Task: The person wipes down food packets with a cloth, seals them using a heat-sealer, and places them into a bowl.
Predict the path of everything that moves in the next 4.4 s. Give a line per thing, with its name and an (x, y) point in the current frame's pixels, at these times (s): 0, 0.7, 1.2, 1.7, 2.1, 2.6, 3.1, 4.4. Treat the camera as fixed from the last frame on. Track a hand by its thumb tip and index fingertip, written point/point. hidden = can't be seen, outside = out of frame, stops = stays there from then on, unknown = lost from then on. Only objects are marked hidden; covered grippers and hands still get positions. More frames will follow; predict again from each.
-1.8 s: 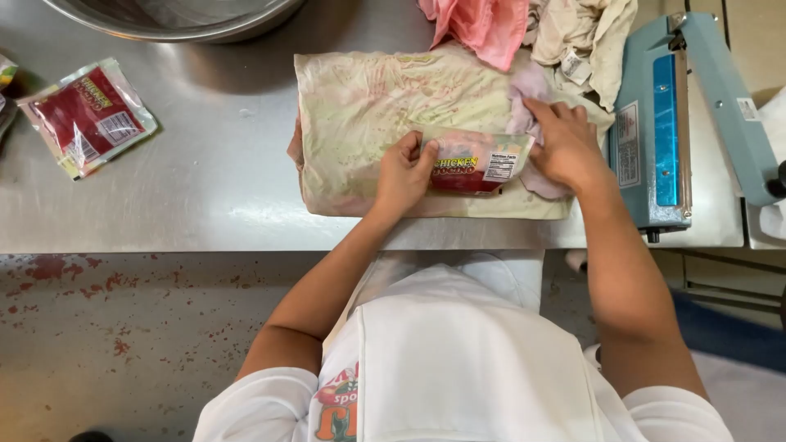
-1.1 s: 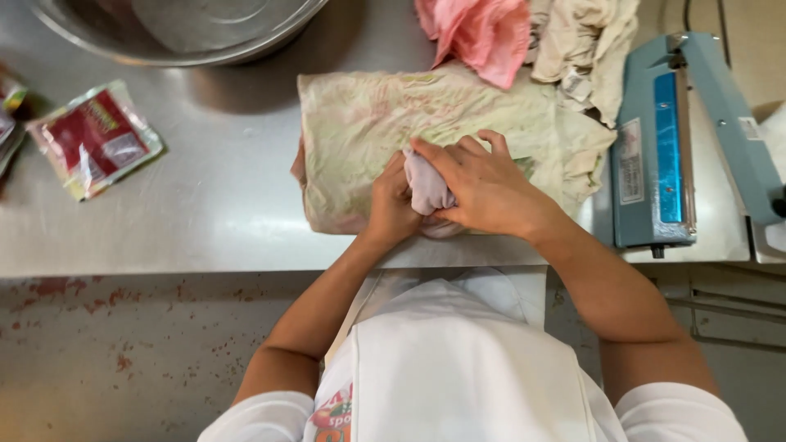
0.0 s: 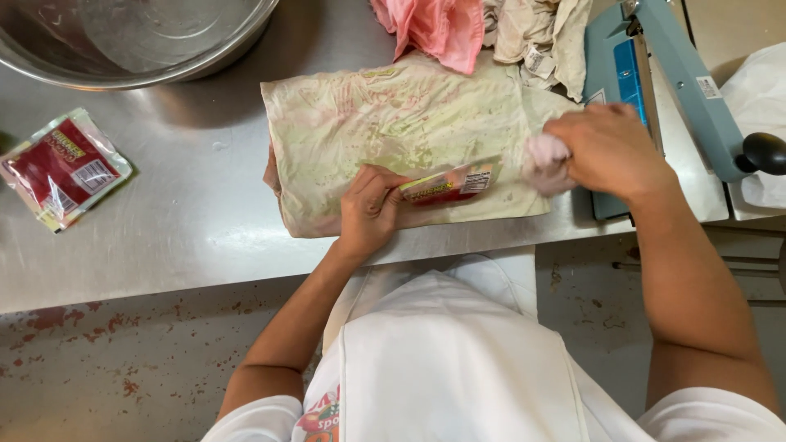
red chicken food packet: (450, 185) (518, 185) (618, 142) (608, 112) (600, 115) stops
lilac wiping cloth: (548, 163) (494, 107) stops
blue heat-sealer lever with black knob: (693, 86) (693, 86) (693, 86) (688, 74) (663, 94) stops
left hand: (398, 185)/(409, 182) (472, 196)/(511, 178) (599, 149)/(581, 132) (579, 131)/(566, 108) (581, 129)/(567, 112) (579, 107)/(577, 106) (583, 104)/(579, 99) (593, 107)/(569, 97)
right hand: (556, 172)/(549, 164) (567, 179)/(568, 187) (685, 129)/(674, 140) (734, 84)/(779, 60) (697, 165)/(696, 139) (697, 164)/(691, 140) (702, 156)/(698, 134) (704, 153)/(687, 136)

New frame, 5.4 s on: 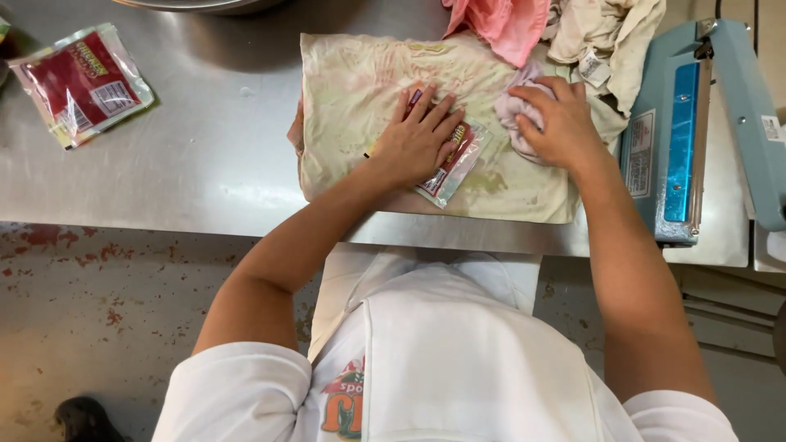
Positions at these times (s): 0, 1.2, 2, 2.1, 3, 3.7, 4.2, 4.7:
red chicken food packet: (445, 150) (426, 147) (426, 150) (429, 147) stops
lilac wiping cloth: (523, 113) (483, 126) (458, 151) (491, 122) (528, 167) (536, 185) (528, 195) (532, 180)
left hand: (457, 145)/(464, 110) (369, 153)/(365, 159) (367, 157)/(358, 158) (368, 157)/(357, 147) (443, 191)/(446, 190) (451, 199)/(437, 191) (443, 205)/(437, 209) (443, 205)/(438, 209)
right hand: (520, 117)/(512, 92) (474, 150)/(473, 129) (469, 184)/(462, 173) (496, 155)/(490, 138) (507, 183)/(512, 138) (475, 180)/(466, 163) (461, 210)/(450, 202) (489, 167)/(483, 150)

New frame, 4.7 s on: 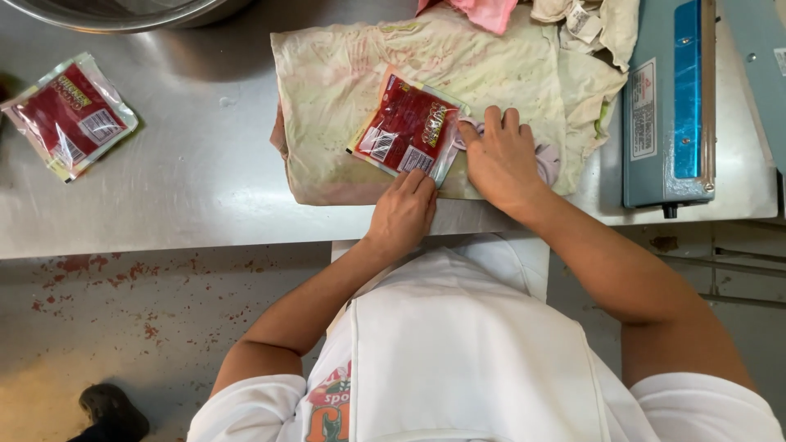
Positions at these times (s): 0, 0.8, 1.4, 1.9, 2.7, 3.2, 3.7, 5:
lilac wiping cloth: (522, 153) (496, 135) (496, 135) (496, 134) (494, 135) (495, 135) (496, 134) (501, 119)
left hand: (432, 192)/(427, 196) (433, 194)/(429, 186) (434, 195)/(430, 186) (433, 194)/(431, 187) (435, 195)/(430, 186) (434, 194)/(430, 187) (434, 194)/(430, 186) (382, 160)/(385, 161)
right hand: (475, 146)/(467, 129) (497, 147)/(495, 130) (496, 147)/(493, 132) (496, 147)/(494, 133) (497, 147)/(494, 133) (497, 147)/(493, 133) (496, 147)/(493, 133) (496, 138)/(497, 117)

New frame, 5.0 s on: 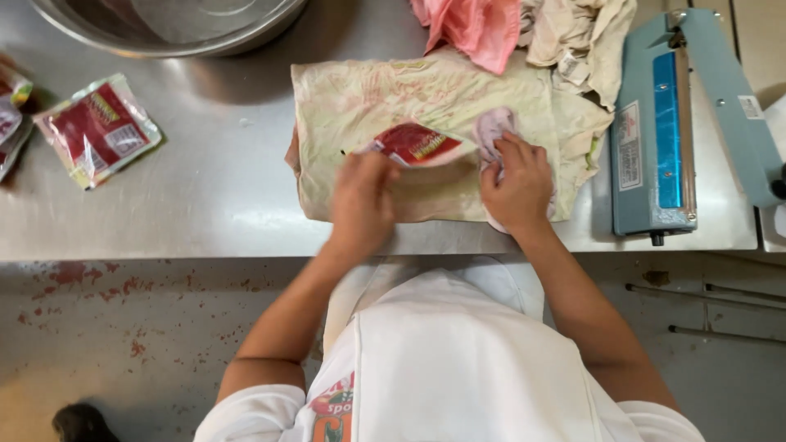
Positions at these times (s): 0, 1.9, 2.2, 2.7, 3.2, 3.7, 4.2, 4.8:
red chicken food packet: (415, 144) (5, 103) stops
red chicken food packet: hidden hidden (473, 160) (477, 180) (479, 180) (477, 180) (467, 176) (469, 174)
lilac wiping cloth: (499, 147) (550, 110) (563, 131) stops
right hand: (494, 165)/(494, 145) (534, 118)/(543, 97) (488, 140)/(496, 123) (513, 167)/(510, 170) (539, 173)/(535, 177) (535, 180)/(533, 187) (540, 138)/(552, 127) (566, 129)/(574, 76)

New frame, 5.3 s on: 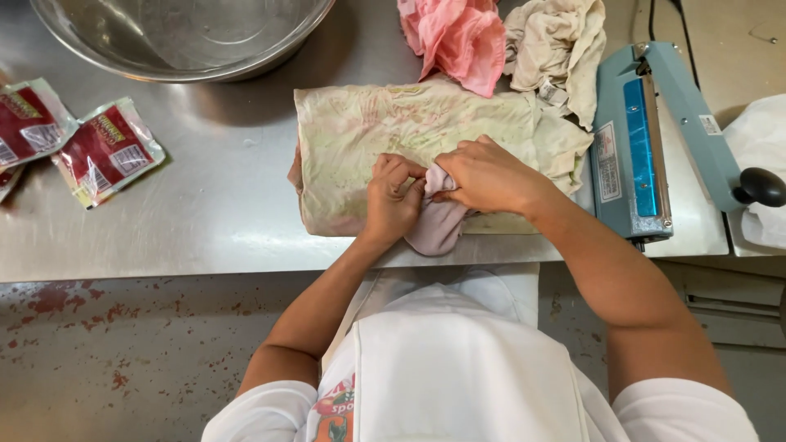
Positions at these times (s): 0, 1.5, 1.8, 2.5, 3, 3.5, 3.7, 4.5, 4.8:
red chicken food packet: hidden (599, 223) (620, 153) (608, 137) stops
lilac wiping cloth: (438, 211) (509, 139) stops
blue heat-sealer lever with black knob: (695, 125) (695, 125) (695, 125) (667, 126) (663, 130) stops
left hand: (426, 179)/(426, 180) (565, 219)/(574, 213) (603, 157)/(596, 148) (590, 148)/(585, 126) (587, 147)/(584, 134) (586, 147)/(583, 134) (586, 146)/(582, 133) (587, 146)/(584, 132) (590, 142)/(589, 131)
right hand: (430, 205)/(453, 182) (645, 219)/(639, 226) (682, 148)/(677, 156) (702, 185)/(708, 168) (697, 196)/(698, 179) (695, 198)/(696, 187) (701, 191)/(699, 176) (695, 195)/(684, 193) (695, 198)/(684, 194)

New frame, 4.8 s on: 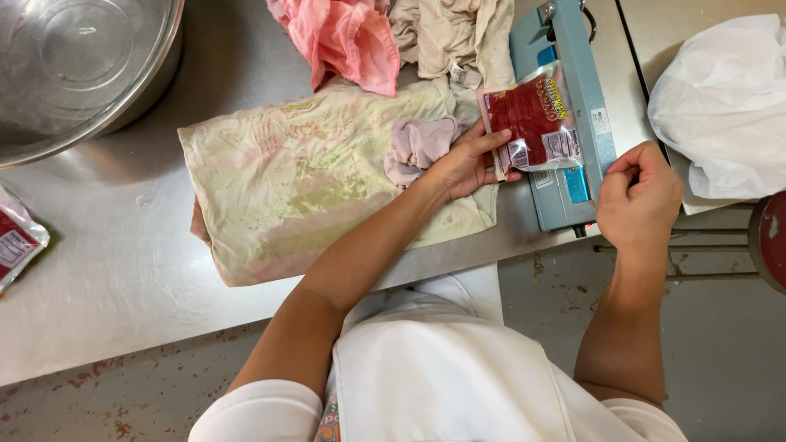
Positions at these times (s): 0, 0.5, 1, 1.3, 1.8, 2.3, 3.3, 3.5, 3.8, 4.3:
red chicken food packet: (532, 122) (509, 133) (347, 202) (342, 174) (345, 176) (347, 201) (353, 192) (357, 193) (354, 190) (354, 186)
lilac wiping cloth: (419, 147) (419, 147) (421, 161) (356, 193) (355, 203) (356, 164) (404, 170) (410, 215) (453, 209) (434, 218)
blue heat-sealer lever with black knob: (587, 107) (598, 91) (615, 95) stops
left hand: (511, 135)/(513, 116) (482, 151)/(476, 130) (292, 212)/(277, 208) (301, 221)/(294, 224) (294, 217)/(290, 222) (297, 219)/(292, 223) (297, 220)/(290, 227) (299, 217)/(289, 212) (392, 240)/(381, 225) (382, 225)/(375, 229)
right hand: (628, 183)/(616, 180) (666, 134)/(663, 109) (416, 142)/(410, 107) (309, 227)/(303, 203) (318, 245)/(309, 224) (350, 197)/(333, 165) (401, 200)/(391, 179) (410, 254)/(399, 236) (440, 237)/(441, 221) (419, 238)/(398, 217)

